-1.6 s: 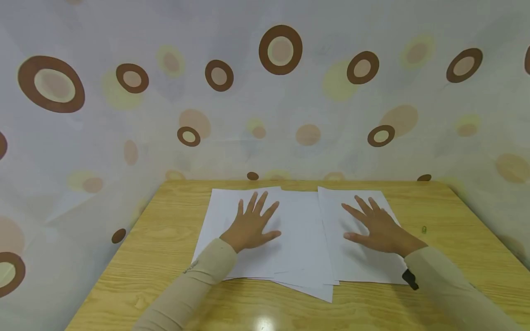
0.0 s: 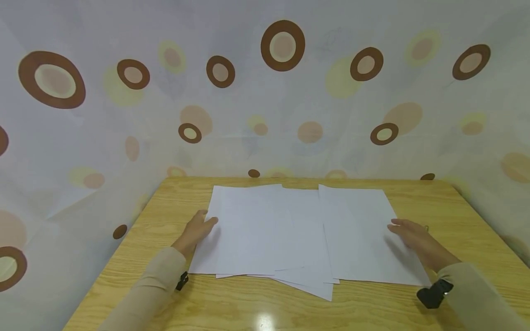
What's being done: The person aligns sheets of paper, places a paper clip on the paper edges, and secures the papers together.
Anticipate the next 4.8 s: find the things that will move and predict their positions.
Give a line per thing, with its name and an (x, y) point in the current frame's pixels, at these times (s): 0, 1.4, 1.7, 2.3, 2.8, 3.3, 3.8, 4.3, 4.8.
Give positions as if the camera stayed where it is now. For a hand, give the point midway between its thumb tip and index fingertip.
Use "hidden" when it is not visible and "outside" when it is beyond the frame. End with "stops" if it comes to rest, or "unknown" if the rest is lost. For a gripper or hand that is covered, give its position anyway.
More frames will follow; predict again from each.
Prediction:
left hand: (219, 212) (241, 213) (235, 210) (234, 211) (240, 210) (246, 211) (244, 205) (253, 205) (255, 209)
right hand: (391, 220) (373, 221) (377, 215) (377, 217) (376, 217) stops

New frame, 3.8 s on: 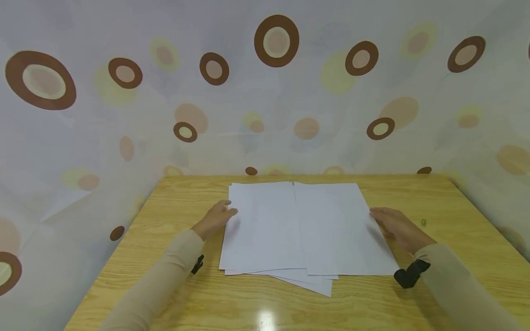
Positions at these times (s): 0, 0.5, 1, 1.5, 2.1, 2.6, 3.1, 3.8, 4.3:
left hand: (241, 203) (250, 203) (253, 207) (258, 215) (267, 217) (269, 218) (262, 230) (271, 235) (274, 236)
right hand: (373, 210) (367, 210) (370, 210) (361, 214) (351, 217) (353, 216) (357, 224) (344, 228) (345, 225)

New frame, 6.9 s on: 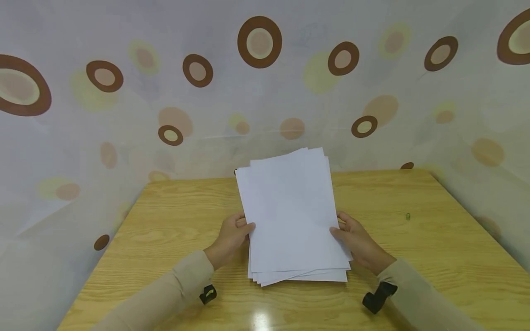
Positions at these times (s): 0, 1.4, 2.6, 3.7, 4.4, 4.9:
stack of white paper sheets: (292, 217) (296, 203) (296, 181) (297, 191) stops
left hand: (259, 217) (260, 203) (257, 190) (260, 201) (261, 200) (257, 205)
right hand: (334, 217) (337, 194) (339, 188) (338, 199) stops

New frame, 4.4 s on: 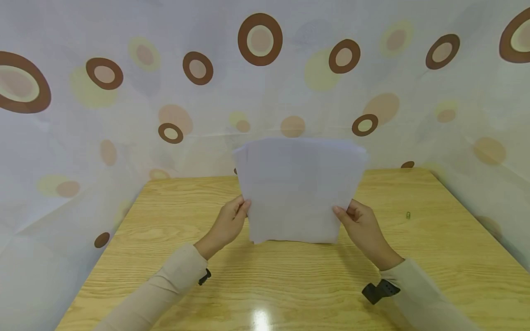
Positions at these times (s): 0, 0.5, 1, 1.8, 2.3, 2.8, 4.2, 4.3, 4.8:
left hand: (261, 199) (257, 204) (264, 189) (278, 192) (280, 204) (275, 197) (277, 193) (277, 198) (267, 184)
right hand: (334, 203) (336, 199) (336, 191) (325, 194) (322, 202) (324, 194) (323, 194) (321, 198) (326, 193)

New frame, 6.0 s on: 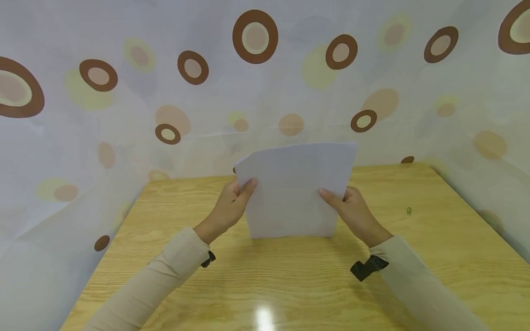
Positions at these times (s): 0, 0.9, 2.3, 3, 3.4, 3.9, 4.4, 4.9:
green paper clip: (408, 211) (408, 211) (408, 211) (408, 211) (408, 211) (408, 211) (386, 221) (363, 231)
left hand: (265, 179) (266, 179) (268, 183) (269, 184) (268, 184) (266, 178) (261, 171) (255, 166)
right hand: (322, 188) (383, 186) (402, 214) (379, 238) (372, 245) (377, 231) (375, 235) (372, 236)

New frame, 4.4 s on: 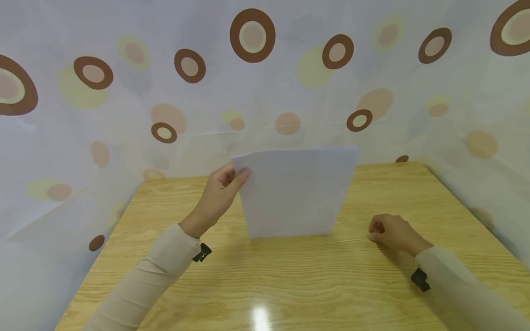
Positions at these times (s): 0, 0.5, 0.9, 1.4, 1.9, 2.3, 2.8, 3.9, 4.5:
green paper clip: (362, 238) (351, 237) (341, 237) (303, 192) (266, 157) (257, 149) (259, 151) (259, 155) (260, 158)
right hand: (370, 233) (368, 234) (342, 231) (309, 190) (274, 157) (264, 148) (264, 147) (267, 153) (267, 156)

